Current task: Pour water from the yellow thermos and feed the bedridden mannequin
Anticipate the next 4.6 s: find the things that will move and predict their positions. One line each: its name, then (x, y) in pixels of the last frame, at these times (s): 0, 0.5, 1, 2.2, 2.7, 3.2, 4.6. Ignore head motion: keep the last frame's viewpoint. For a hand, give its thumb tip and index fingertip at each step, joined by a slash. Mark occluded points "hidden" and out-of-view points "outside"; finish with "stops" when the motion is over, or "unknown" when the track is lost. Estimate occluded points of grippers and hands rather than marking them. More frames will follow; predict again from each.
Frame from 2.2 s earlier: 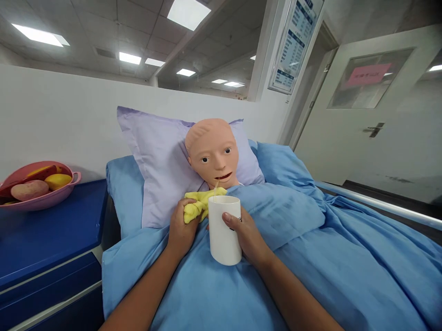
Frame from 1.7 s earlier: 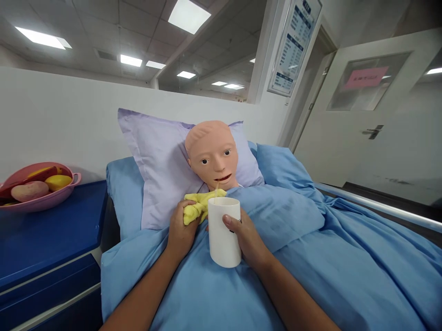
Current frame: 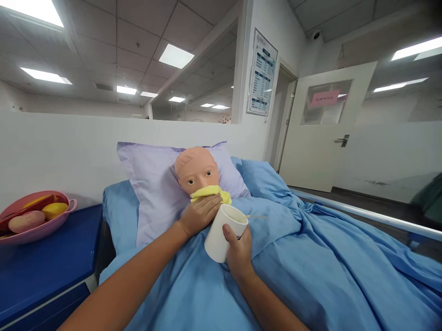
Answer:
white mug with straw: (225, 234) (223, 234) (223, 234) (219, 239) (167, 240) (120, 240) (63, 229)
yellow cloth: (211, 194) (214, 198) (210, 199) (217, 198) (125, 236) (4, 277) (20, 260)
left hand: (218, 209)/(224, 203) (210, 209)/(221, 204) (214, 219)/(221, 210) (215, 211)/(220, 202) (114, 236)/(118, 214) outside/(22, 271) (23, 271)/(34, 257)

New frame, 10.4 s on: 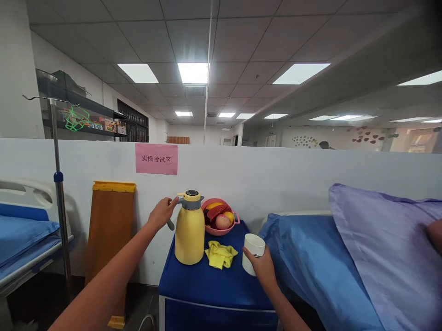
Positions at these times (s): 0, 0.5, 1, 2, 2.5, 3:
white mug with straw: (253, 254) (281, 314) outside hidden hidden hidden
yellow thermos with grey handle: (189, 230) (190, 231) (191, 296) outside outside outside
left hand: (177, 196)/(173, 203) (194, 191)/(186, 208) (329, 280)/(258, 277) unknown
right hand: (245, 246)/(255, 243) (270, 293)/(280, 284) outside unknown

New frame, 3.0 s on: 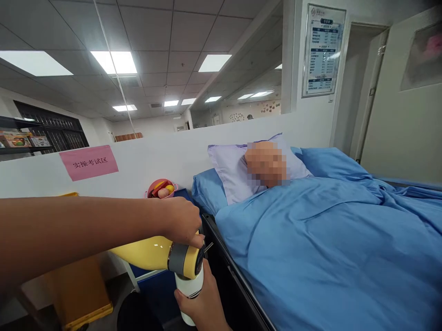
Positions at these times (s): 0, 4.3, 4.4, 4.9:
white mug with straw: (190, 292) (291, 196) stops
yellow cloth: hidden (246, 190) (261, 186) (262, 190)
yellow thermos with grey handle: (156, 255) (191, 186) (191, 186) hidden
left hand: (204, 240)/(180, 237) (252, 183)/(247, 186) (256, 180)/(254, 183) (261, 187)/(258, 187)
right hand: (180, 294)/(187, 268) (286, 192)/(285, 188) stops

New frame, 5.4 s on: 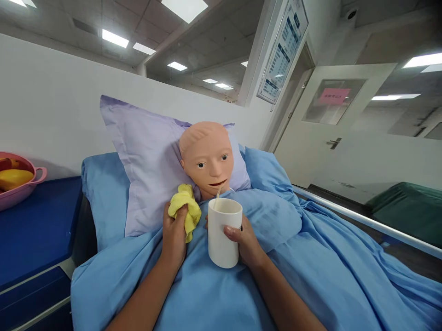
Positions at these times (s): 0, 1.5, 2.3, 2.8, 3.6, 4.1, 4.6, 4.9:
white mug with straw: (224, 233) (221, 235) (223, 232) (223, 232) (242, 227) (239, 227) (241, 228) (240, 230)
yellow cloth: (185, 209) (188, 212) (187, 211) (187, 211) (219, 179) (225, 179) (226, 182) (222, 182)
left hand: (184, 204)/(182, 200) (188, 204)/(187, 199) (188, 205)/(187, 200) (187, 204)/(186, 201) (228, 201)/(238, 196) (230, 199)/(246, 192) (228, 201)/(247, 196) (233, 202)/(243, 196)
right hand: (223, 228)/(212, 212) (219, 222)/(212, 213) (222, 219)/(216, 212) (221, 223)/(215, 209) (238, 216)/(245, 204) (234, 217)/(243, 204) (233, 219)/(242, 204) (233, 220)/(243, 208)

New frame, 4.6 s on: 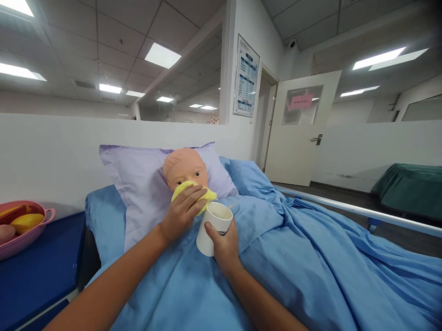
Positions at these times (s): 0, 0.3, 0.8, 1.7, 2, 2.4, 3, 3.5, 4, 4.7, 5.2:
white mug with straw: (214, 229) (214, 230) (215, 228) (216, 229) (213, 231) (204, 236) stops
yellow cloth: (194, 193) (197, 194) (196, 188) (191, 195) (183, 223) (176, 242) (169, 258) stops
left hand: (198, 207)/(210, 202) (207, 209)/(213, 203) (205, 199)/(214, 195) (208, 209)/(214, 204) (179, 230)/(190, 221) (166, 252)/(170, 235) (157, 274)/(163, 257) stops
right hand: (205, 221)/(216, 210) (205, 222)/(216, 212) (209, 220)/(218, 209) (207, 222)/(218, 211) (203, 225)/(212, 212) (193, 232)/(200, 216) (192, 232)/(197, 218) (194, 227)/(197, 217) (197, 223)/(199, 218) stops

